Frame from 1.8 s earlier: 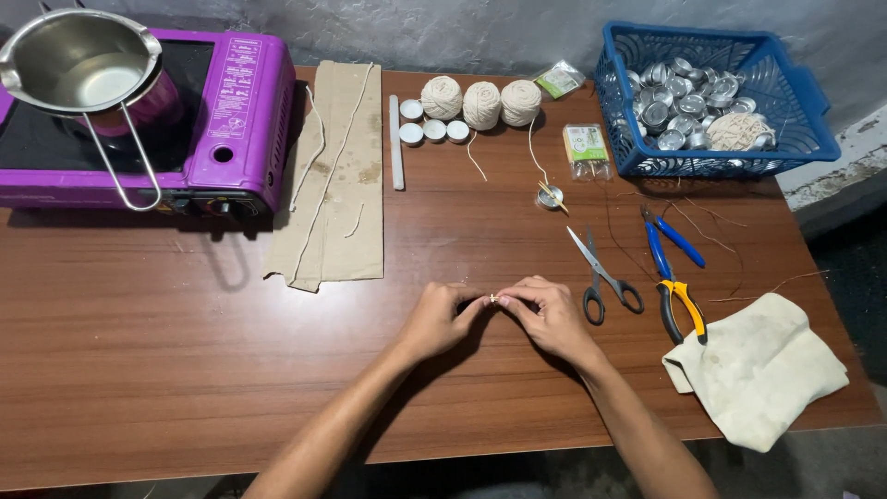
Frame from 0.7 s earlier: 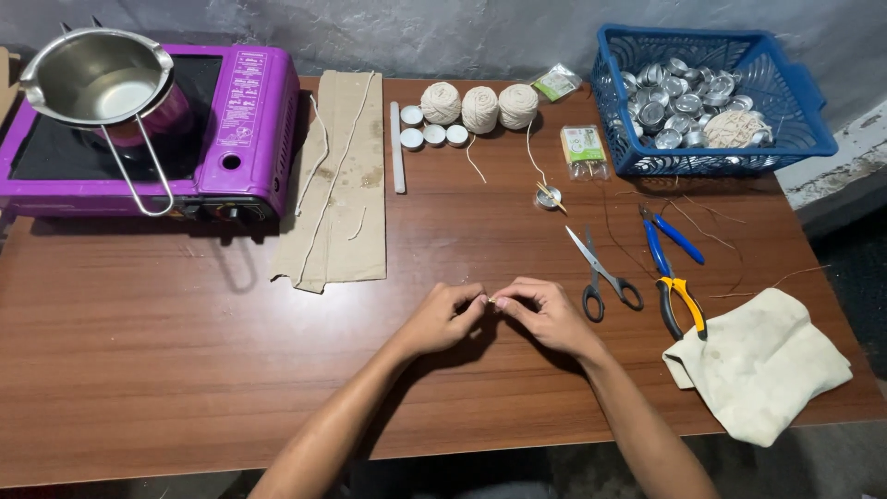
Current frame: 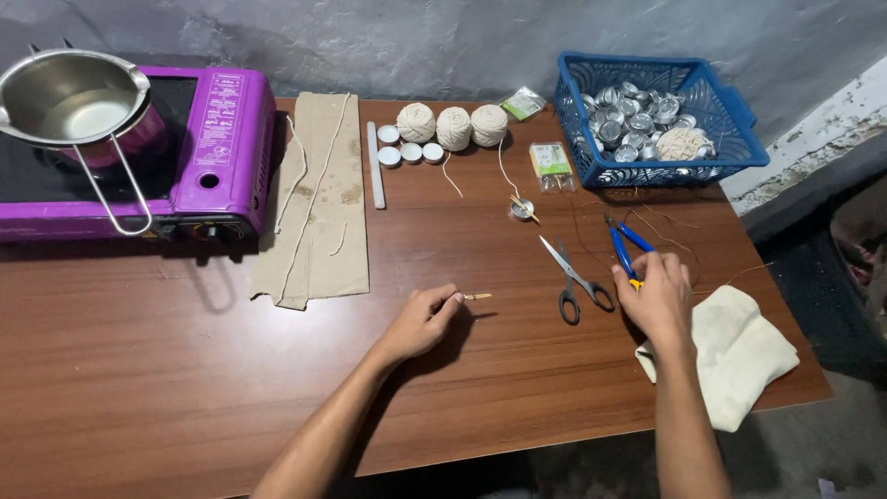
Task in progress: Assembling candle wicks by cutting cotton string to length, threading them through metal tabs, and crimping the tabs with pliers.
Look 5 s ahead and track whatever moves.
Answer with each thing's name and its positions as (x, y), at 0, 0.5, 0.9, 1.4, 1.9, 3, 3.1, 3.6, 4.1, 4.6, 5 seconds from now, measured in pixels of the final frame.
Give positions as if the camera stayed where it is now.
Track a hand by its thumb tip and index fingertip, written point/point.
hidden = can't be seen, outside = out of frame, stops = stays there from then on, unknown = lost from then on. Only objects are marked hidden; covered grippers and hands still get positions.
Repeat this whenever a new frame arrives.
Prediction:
yellow and black needle-nose pliers: (636, 283) (636, 294) (635, 291) (653, 320) (526, 364) (478, 343) (479, 343) (481, 340) (487, 343) (488, 348) (484, 340)
right hand: (618, 273)/(639, 271) (615, 300)/(655, 301) (630, 306)/(643, 305) (674, 323)/(673, 351) (552, 376)/(517, 367) (506, 348)/(494, 363) (504, 348)/(497, 363) (499, 347)/(490, 358) (497, 375)/(490, 364) (500, 390)/(496, 373) (500, 382)/(479, 363)

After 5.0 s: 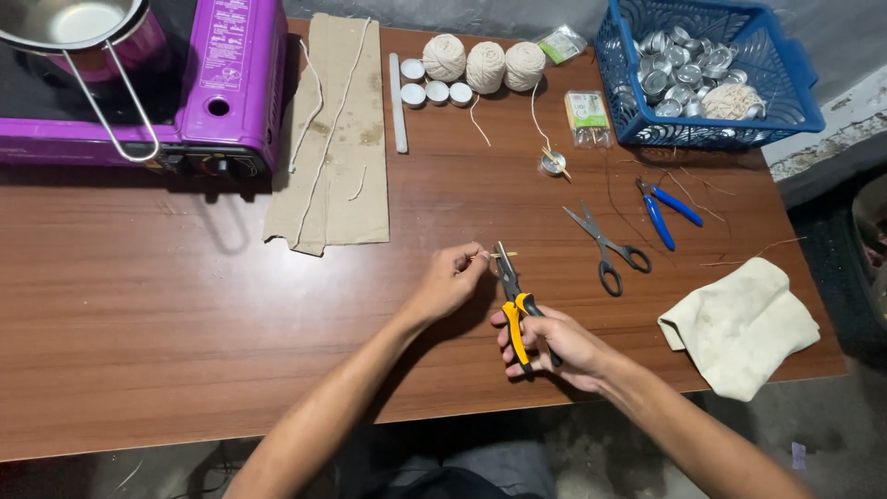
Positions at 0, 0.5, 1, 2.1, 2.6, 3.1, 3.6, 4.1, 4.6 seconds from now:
short wick with metal tab: (502, 255) (502, 258) (489, 245) (478, 240) (465, 232) (469, 234) stops
yellow and black needle-nose pliers: (517, 302) (515, 305) (539, 302) (557, 228) (543, 233) (533, 243) (526, 247) stops
left hand: (487, 256)/(489, 275) (487, 259)/(487, 277) (469, 248)/(469, 266) (460, 242)/(458, 257) (448, 231)/(445, 251) (451, 231)/(447, 252) (456, 237)/(453, 255) stops
right hand: (521, 344)/(497, 323) (517, 340)/(503, 326) (558, 349)/(516, 313) (548, 235)/(560, 235) (531, 244)/(544, 242) (530, 251)/(538, 249) (523, 252)/(534, 250) stops

